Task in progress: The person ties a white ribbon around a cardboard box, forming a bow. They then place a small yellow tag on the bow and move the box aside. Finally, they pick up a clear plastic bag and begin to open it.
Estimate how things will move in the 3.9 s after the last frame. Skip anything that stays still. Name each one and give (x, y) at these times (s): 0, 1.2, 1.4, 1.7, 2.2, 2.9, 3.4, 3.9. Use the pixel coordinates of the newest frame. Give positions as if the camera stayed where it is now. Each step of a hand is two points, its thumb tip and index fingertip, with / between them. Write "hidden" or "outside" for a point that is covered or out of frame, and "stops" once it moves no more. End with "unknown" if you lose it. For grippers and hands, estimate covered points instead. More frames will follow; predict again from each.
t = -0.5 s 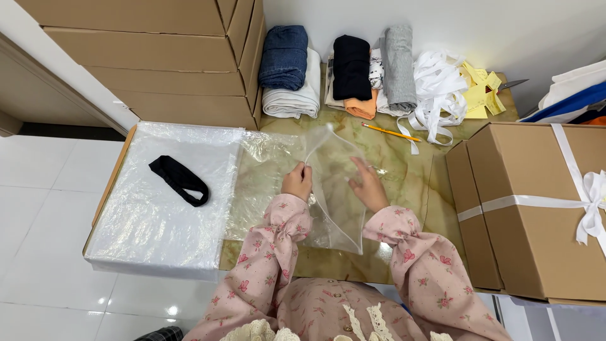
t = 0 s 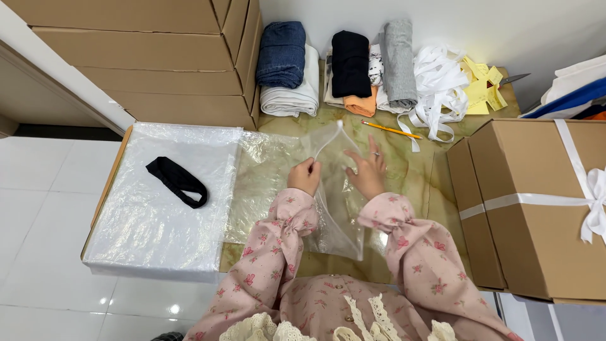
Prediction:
clear plastic zip bag: (295, 189) (306, 183) (305, 182) (304, 183) (282, 186) (273, 184) (268, 185) (266, 186)
left hand: (318, 165)/(314, 173) (293, 163)/(289, 158) (253, 177)/(244, 170) (245, 183)/(242, 181) (228, 166)/(214, 168) (335, 167)/(325, 167) (317, 167)/(314, 168) (317, 164)/(315, 167)
right hand: (347, 170)/(344, 153) (358, 171)/(362, 154) (357, 171)/(354, 155) (357, 173)/(352, 155) (345, 178)/(341, 164) (335, 184)/(331, 168) (355, 179)/(353, 167) (483, 316)/(475, 283)

